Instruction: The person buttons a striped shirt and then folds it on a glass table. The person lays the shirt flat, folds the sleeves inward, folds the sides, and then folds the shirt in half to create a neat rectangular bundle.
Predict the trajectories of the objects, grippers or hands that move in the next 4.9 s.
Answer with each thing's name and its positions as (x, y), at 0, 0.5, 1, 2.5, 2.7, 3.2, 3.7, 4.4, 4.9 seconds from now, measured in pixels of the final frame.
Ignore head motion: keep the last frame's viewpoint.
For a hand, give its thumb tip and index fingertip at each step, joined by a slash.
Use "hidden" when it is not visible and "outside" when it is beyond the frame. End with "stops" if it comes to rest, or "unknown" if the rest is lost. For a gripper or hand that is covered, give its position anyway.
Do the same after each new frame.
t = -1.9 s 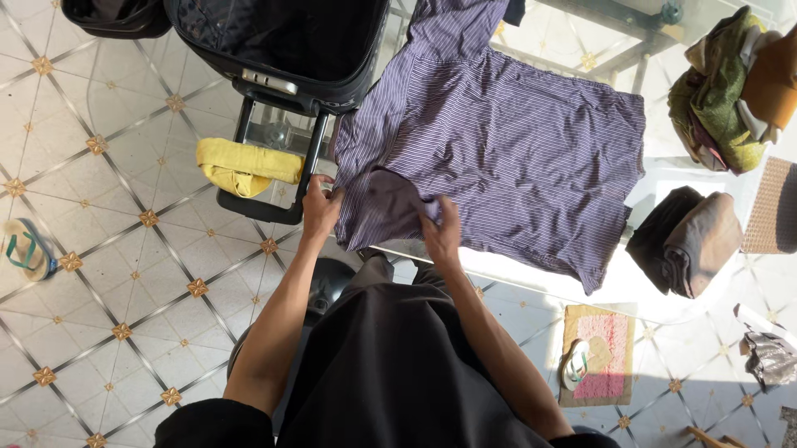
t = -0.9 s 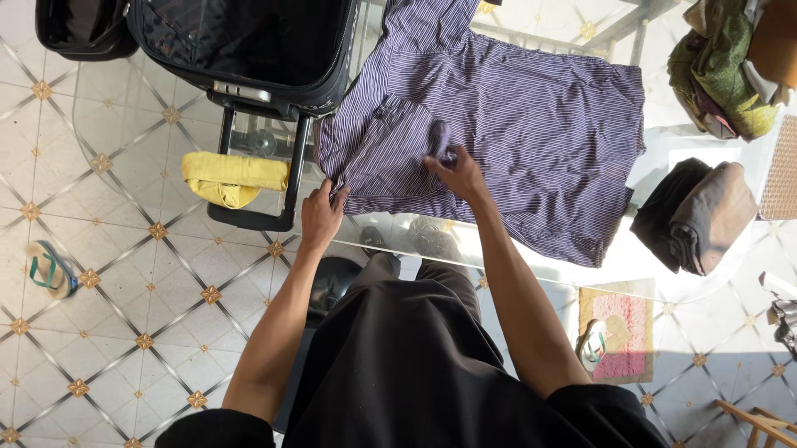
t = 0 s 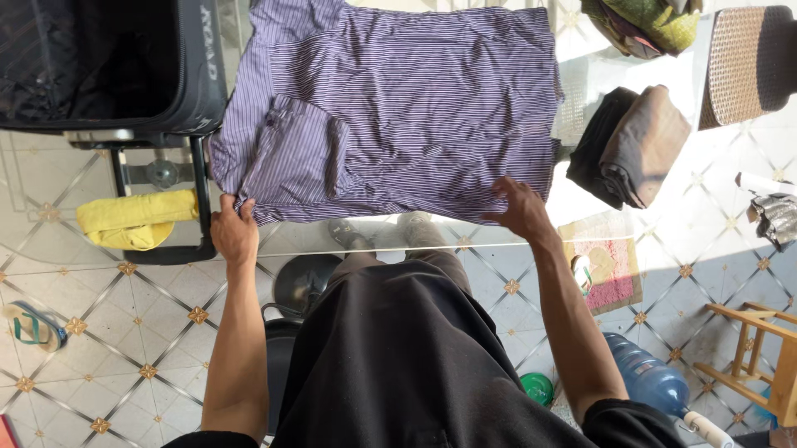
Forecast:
purple striped shirt: (392, 115) (398, 112) (397, 104) (391, 112) (387, 114) (373, 118) (371, 118) (375, 113) (382, 113)
left hand: (251, 197)/(233, 200) (249, 201)/(231, 203) (250, 201)/(234, 206) (245, 196)/(229, 190) (250, 196)/(228, 190) (241, 196)/(230, 197) (231, 214)/(221, 213) (258, 146)/(245, 144) (250, 140)/(244, 138)
right hand: (483, 217)/(493, 190) (524, 227)/(528, 212) (548, 141)/(558, 139) (386, 147)/(397, 124) (313, 143)/(338, 122) (331, 106)/(351, 96) (340, 122)/(350, 105) (336, 124)/(362, 110) (344, 117)/(347, 122)

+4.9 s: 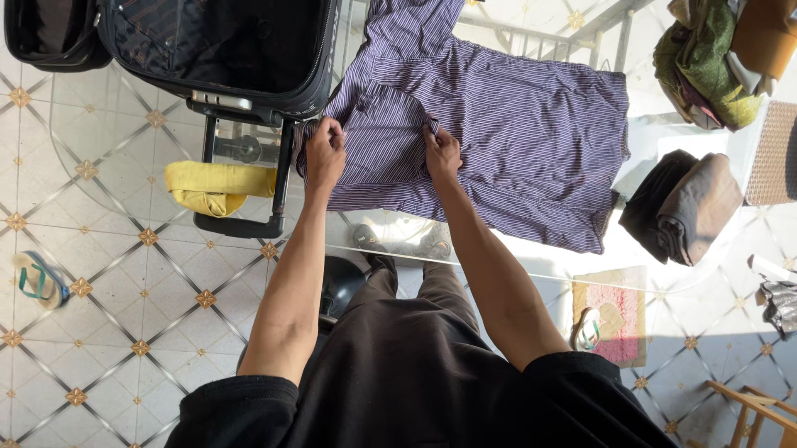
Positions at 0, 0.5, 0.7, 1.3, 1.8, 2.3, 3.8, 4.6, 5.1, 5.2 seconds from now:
purple striped shirt: (467, 134) (465, 137) (465, 139) (478, 138) (474, 140) (479, 144) (443, 130) (454, 132) stops
left hand: (343, 134)/(339, 131) (339, 160)/(324, 161) (338, 161)/(321, 165) (501, 210)/(496, 200) (496, 223)/(498, 196) (485, 231)/(484, 201) (360, 190)/(358, 183) (348, 176)/(339, 174) (351, 182)/(349, 157) (350, 181)/(340, 152)
right hand: (427, 131)/(425, 137) (553, 203)/(574, 203) (572, 228)/(597, 233) (599, 217)/(608, 213) (612, 206)/(615, 204) (612, 205)/(620, 199) (373, 187)/(358, 173) (417, 171)/(389, 148) (388, 193)/(389, 161) (393, 192)/(394, 162)

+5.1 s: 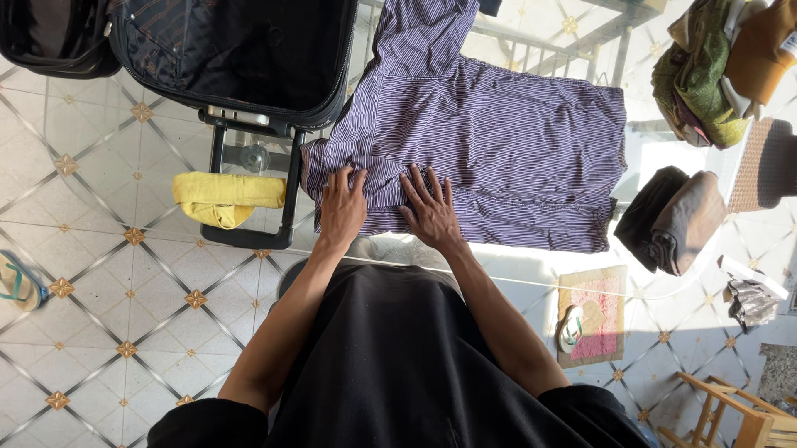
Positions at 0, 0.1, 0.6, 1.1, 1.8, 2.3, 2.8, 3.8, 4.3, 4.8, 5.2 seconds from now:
purple striped shirt: (467, 152) (465, 153) (476, 156) (491, 168) (490, 171) (477, 169) (468, 160) (483, 167) (484, 166) (505, 165) (497, 196)
left hand: (361, 195)/(361, 171) (360, 194)/(351, 165) (378, 214)/(361, 184) (356, 153)/(351, 148) (342, 149)/(337, 159) (381, 142)/(363, 136) (367, 141)/(357, 138) (405, 97)/(407, 75) (402, 92)/(361, 64) (409, 110)/(402, 94) (395, 216)/(400, 203)
right hand: (399, 208)/(401, 177) (403, 207)/(405, 177) (431, 222)/(432, 192) (473, 212)/(470, 186) (484, 203)/(479, 177) (450, 71)/(449, 48) (387, 17)/(391, 1) (565, 106)/(572, 70) (588, 104)/(592, 89) (637, 104)/(643, 110) (627, 156)/(624, 154)

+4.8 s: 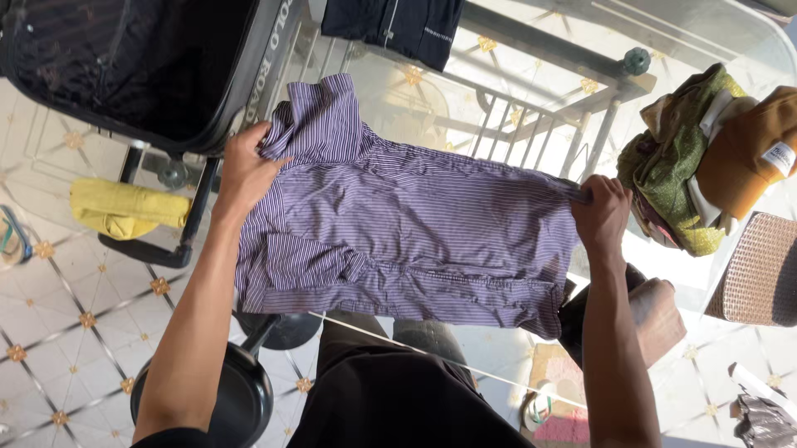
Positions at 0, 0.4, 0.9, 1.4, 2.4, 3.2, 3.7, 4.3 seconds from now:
purple striped shirt: (405, 230) (405, 259) (373, 271) (344, 266) (353, 257) (348, 263) (371, 263) (369, 264)
left hand: (292, 156)/(286, 139) (280, 260)/(285, 247) (268, 259)/(241, 234) (262, 260)/(236, 236) (236, 195)/(237, 196) (280, 281)/(275, 268) (282, 314)/(289, 295) (284, 305)/(295, 285)
right hand: (580, 189)/(584, 198) (570, 242)/(566, 239) (498, 247)/(504, 223) (315, 265)/(326, 223) (325, 265)/(306, 255) (314, 277)/(297, 262) (337, 312)/(308, 278) (336, 311)/(314, 277)

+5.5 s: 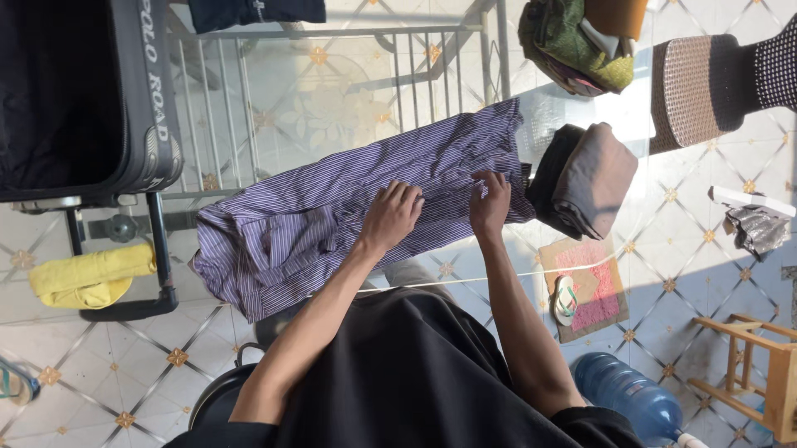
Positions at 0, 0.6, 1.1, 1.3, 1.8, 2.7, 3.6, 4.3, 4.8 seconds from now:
purple striped shirt: (367, 212) (373, 200) (382, 197) (382, 194) (382, 195) (392, 200) (396, 191) (389, 201) (383, 201)
stack of folded brown and black clothes: (583, 180) (583, 180) (583, 180) (583, 180) (583, 180) (583, 180) (583, 180) (615, 149) (614, 150)
left hand: (422, 201)/(416, 193) (484, 159)/(483, 150) (489, 178)/(497, 161) (497, 178)/(506, 160) (499, 144)/(492, 127) (487, 153)/(496, 147) (496, 216)/(499, 186) (502, 218)/(506, 179) (500, 199)/(507, 162)
right hand: (480, 189)/(476, 178) (510, 171)/(506, 165) (506, 192)/(519, 173) (495, 197)/(514, 172) (546, 149)/(552, 112) (528, 152)/(530, 146) (538, 215)/(586, 215) (600, 193)/(639, 165) (529, 177)/(543, 171)

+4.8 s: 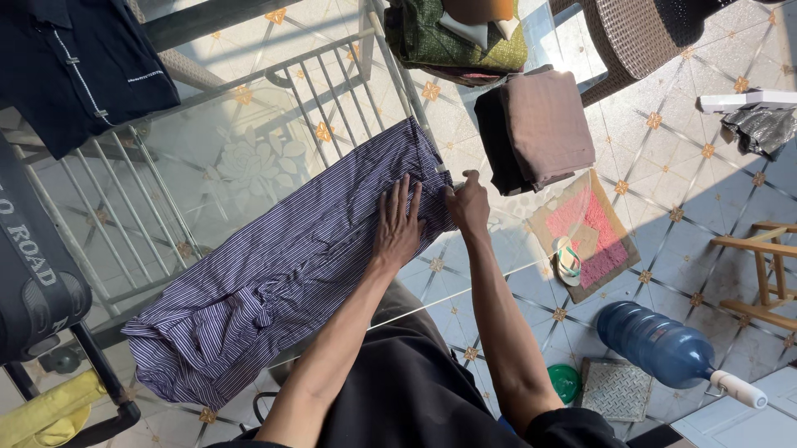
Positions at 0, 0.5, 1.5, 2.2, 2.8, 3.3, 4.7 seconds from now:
purple striped shirt: (299, 261) (291, 265) (311, 260) (298, 281) (292, 271) (263, 217) (317, 229)
left hand: (423, 220)/(416, 183) (429, 224)/(416, 187) (194, 382)/(159, 413) (203, 378)/(186, 378) (166, 316)/(161, 310) (112, 211)/(107, 216) (414, 308)/(402, 307)
right hand: (449, 187)/(463, 175) (437, 160)/(450, 156) (426, 173)/(445, 171) (172, 284)/(137, 264) (229, 223)/(235, 201) (238, 187)/(250, 159) (456, 233)/(462, 236)

